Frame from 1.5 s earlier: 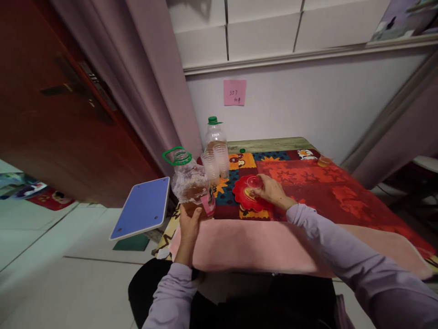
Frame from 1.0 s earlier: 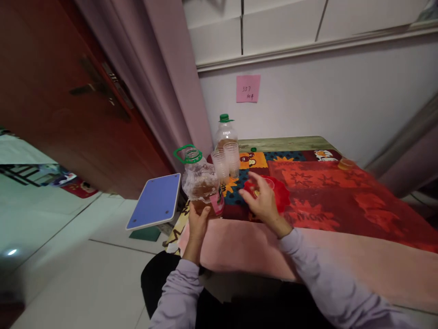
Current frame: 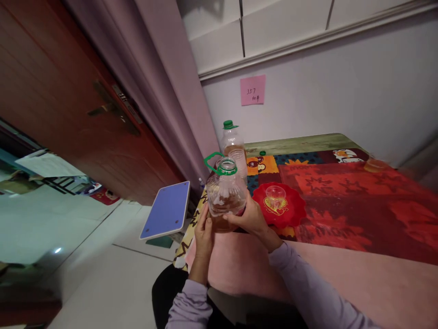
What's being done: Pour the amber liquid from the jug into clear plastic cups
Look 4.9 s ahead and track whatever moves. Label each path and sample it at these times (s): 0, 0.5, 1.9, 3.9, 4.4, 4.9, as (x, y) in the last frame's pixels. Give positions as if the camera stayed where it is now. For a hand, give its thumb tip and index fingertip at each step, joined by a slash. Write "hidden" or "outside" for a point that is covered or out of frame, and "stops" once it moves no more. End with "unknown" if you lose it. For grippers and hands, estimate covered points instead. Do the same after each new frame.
open clear plastic jug with green handle and pink label: (227, 195) (232, 192) (226, 203) (221, 204) stops
left hand: (210, 218)/(206, 205) (213, 214)/(216, 212) (200, 212)/(200, 206) (187, 213)/(198, 203) stops
right hand: (224, 216)/(236, 185) (233, 209)/(239, 199) (249, 197)/(241, 185) unknown

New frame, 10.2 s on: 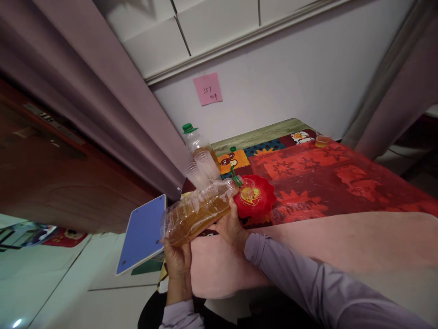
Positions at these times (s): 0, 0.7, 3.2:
open clear plastic jug with green handle and pink label: (198, 212) (199, 211) (185, 211)
left hand: (161, 238)/(173, 218) (161, 238)/(172, 219) (189, 234)/(173, 225)
right hand: (231, 197)/(215, 195) (231, 197)/(215, 194) (194, 228)/(200, 199)

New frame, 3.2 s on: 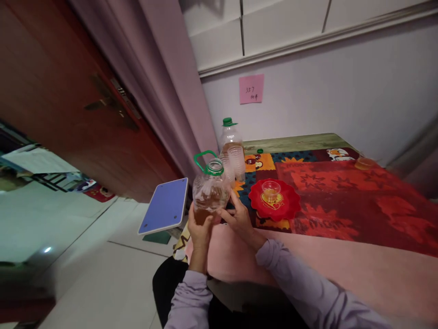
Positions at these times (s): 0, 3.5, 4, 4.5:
open clear plastic jug with green handle and pink label: (210, 194) hidden hidden (198, 193)
right hand: (217, 209)/(225, 186) (355, 126)/(368, 126) (270, 157)/(267, 159) (226, 166)/(224, 163)

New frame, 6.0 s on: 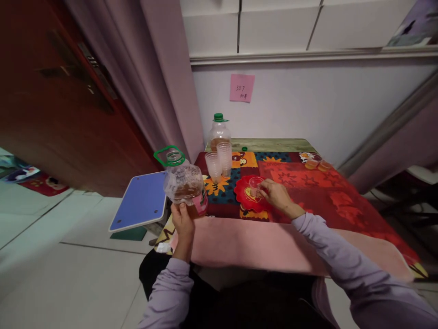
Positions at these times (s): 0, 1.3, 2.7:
open clear plastic jug with green handle and pink label: (185, 186) (192, 190) (216, 191)
left hand: (182, 202)/(181, 198) (178, 207)/(174, 198) (185, 196)/(192, 192)
right hand: (259, 189)/(259, 192) (177, 179)/(190, 169) (237, 183)/(232, 176)

